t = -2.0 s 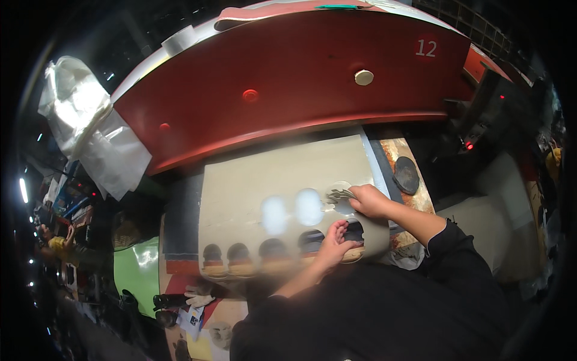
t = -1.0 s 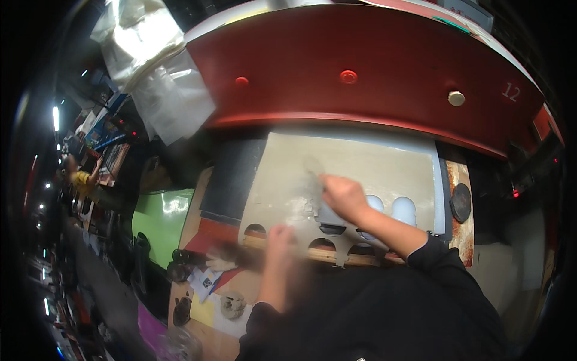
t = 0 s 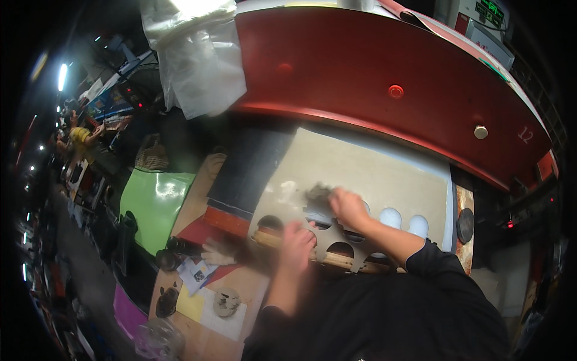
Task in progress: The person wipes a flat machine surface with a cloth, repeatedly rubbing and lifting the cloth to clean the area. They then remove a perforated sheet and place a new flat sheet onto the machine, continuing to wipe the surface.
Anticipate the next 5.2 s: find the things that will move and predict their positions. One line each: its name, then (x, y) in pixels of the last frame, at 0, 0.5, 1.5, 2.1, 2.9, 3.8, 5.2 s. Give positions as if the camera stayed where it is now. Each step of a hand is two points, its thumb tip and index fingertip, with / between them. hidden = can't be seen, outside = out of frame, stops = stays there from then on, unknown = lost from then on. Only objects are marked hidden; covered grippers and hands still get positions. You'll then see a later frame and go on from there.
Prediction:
beige perforated sheet: (357, 193) (357, 196) (355, 201) (365, 210) stops
stack of beige cut pieces: (319, 197) (301, 169) (314, 160) (370, 197) (364, 201) (365, 198) (369, 195)
left hand: (305, 231)/(300, 221) (272, 216)/(271, 214) (262, 218)/(264, 216) (367, 203)/(362, 179) (356, 208)/(347, 189) (343, 184)/(345, 185) (357, 184)/(354, 184)
right hand: (332, 198)/(337, 197) (312, 174)/(313, 170) (322, 155)/(325, 157) (376, 202)/(380, 190) (368, 210)/(378, 183) (366, 205)/(374, 184) (379, 199)/(381, 187)

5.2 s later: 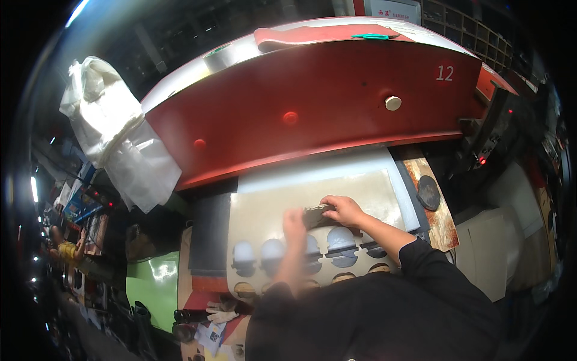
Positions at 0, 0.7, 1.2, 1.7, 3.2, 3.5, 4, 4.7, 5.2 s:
stack of beige cut pieces: (316, 215) (322, 214) (325, 221) (331, 225) (331, 256) (335, 268) (335, 265) (330, 258) (338, 266)
left hand: (301, 210)/(300, 211) (314, 219)/(306, 215) (315, 234)/(314, 228) (336, 247)/(319, 226) (325, 254)/(324, 235) (328, 274)/(331, 251) (331, 261)/(329, 244) (316, 252)/(318, 253) (328, 252)/(336, 255)
right hand: (326, 214)/(323, 203) (328, 213)/(329, 204) (331, 212)/(327, 198) (333, 214)/(328, 206) (322, 235)/(322, 241) (327, 249)/(325, 254) (336, 265)/(343, 250) (328, 263)/(332, 253) (347, 269)/(343, 266)

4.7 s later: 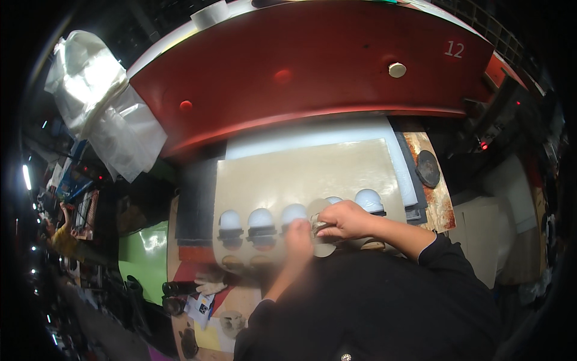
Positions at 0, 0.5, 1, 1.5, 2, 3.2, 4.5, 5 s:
stack of beige cut pieces: (321, 228) (330, 238) (327, 231) (331, 238) (330, 236) (318, 219) (325, 218) (323, 223)
left hand: (306, 221)/(309, 223) (320, 223)/(328, 225) (319, 222)/(316, 225) (316, 223)/(326, 229) (318, 223)/(319, 225) (311, 215)/(309, 213) (311, 208)/(313, 210) (309, 210)/(312, 212)
right hand: (319, 234)/(324, 223) (339, 242)/(334, 238) (334, 243)/(336, 235) (337, 250)/(336, 241) (331, 246)/(331, 236) (317, 221)/(327, 219) (320, 219)/(332, 219) (316, 225)/(327, 224)

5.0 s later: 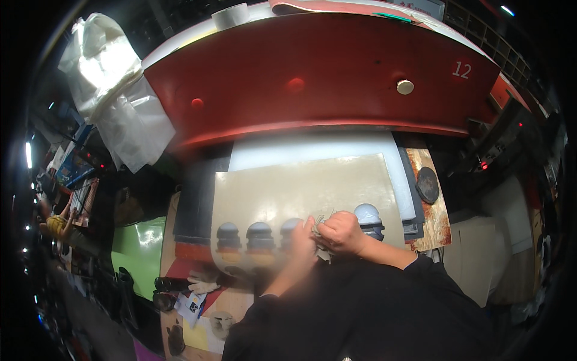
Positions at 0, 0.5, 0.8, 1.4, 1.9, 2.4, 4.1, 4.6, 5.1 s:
stack of beige cut pieces: (322, 230) (326, 226) (330, 223) (318, 234) (302, 226) (314, 222) (299, 204) (295, 202) (263, 215)
small beige scraps: hidden (331, 219) (334, 224) (424, 181) (457, 230) hidden hidden hidden hidden
left hand: (309, 217)/(312, 220) (316, 212)/(313, 214) (317, 209)/(318, 212) (300, 215)/(303, 217) (280, 213)/(287, 210) (286, 207)/(294, 204) (294, 200)/(291, 191) (257, 196)/(272, 192) (245, 207)/(249, 208)
right hand: (316, 232)/(327, 232) (331, 213)/(331, 220) (336, 208)/(335, 216) (435, 168)/(423, 170) (462, 221)/(463, 228) (349, 211)/(339, 204) (304, 198)/(304, 189) (300, 198)/(301, 194) (305, 217)/(307, 199)

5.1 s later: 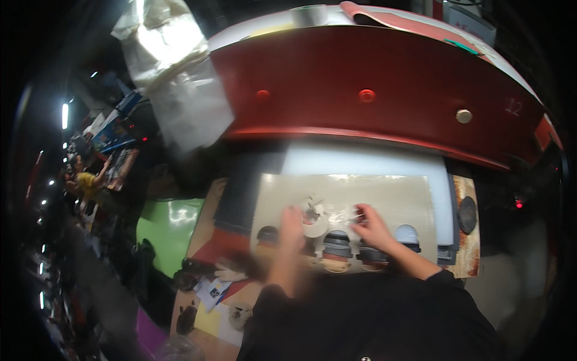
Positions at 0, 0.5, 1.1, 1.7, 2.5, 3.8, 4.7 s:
beige perforated sheet: (343, 219) (342, 222) (344, 222) (361, 218) (361, 216) (358, 212) (363, 179)
stack of beige cut pieces: (312, 218) (243, 206) stops
dark oval cutting die: (467, 215) (467, 215) (467, 215) (467, 215) (470, 211) (295, 183) (305, 150)
sliding press bed with white cutting board: (354, 194) (354, 194) (354, 194) (354, 194) (354, 194) (354, 194) (362, 167)
left hand: (295, 206)/(298, 208) (233, 200)/(220, 198) (258, 222)/(252, 223) (281, 215)/(268, 203) (307, 234)/(285, 210) (313, 232)/(286, 208) (319, 227)/(306, 211)
right hand: (352, 226)/(357, 209) (405, 228)/(413, 216) (428, 250)/(441, 243) (441, 235)/(449, 234) (463, 208)/(477, 190) (293, 200)/(301, 172) (379, 210)/(392, 196)

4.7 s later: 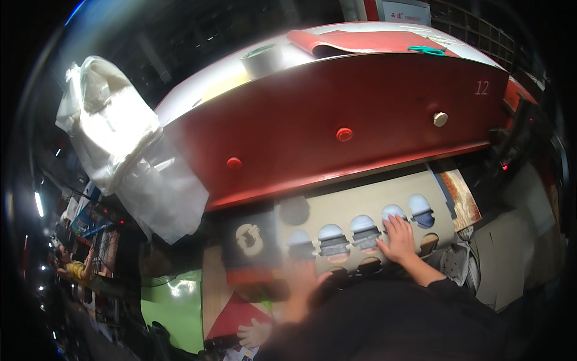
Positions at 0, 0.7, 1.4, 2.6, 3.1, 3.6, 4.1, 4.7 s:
beige perforated sheet: (361, 217) (356, 200) (355, 209) (359, 237) (359, 237) (357, 198) (355, 198) (362, 220)
dark oval cutting die: (294, 209) (294, 209) (294, 209) (330, 227) (331, 219) hidden hidden (328, 208)
sliding press bed with white cutting board: (352, 200) (348, 192) (348, 198) (350, 220) (350, 220) (351, 188) (351, 191) (355, 204)
left hand: (330, 273)/(313, 263) (326, 247)/(308, 241) (331, 261)/(314, 252) (321, 275)/(298, 262) (322, 293)/(315, 282) (319, 249)/(305, 245) (321, 247)/(307, 240) (322, 274)/(306, 271)
right hand: (382, 237)/(390, 219) (404, 178)/(408, 180) (324, 232)/(327, 224) (327, 241)/(326, 215) (366, 205)/(370, 190) (429, 121)/(434, 129) (388, 192)/(390, 191) (330, 222)/(336, 198)

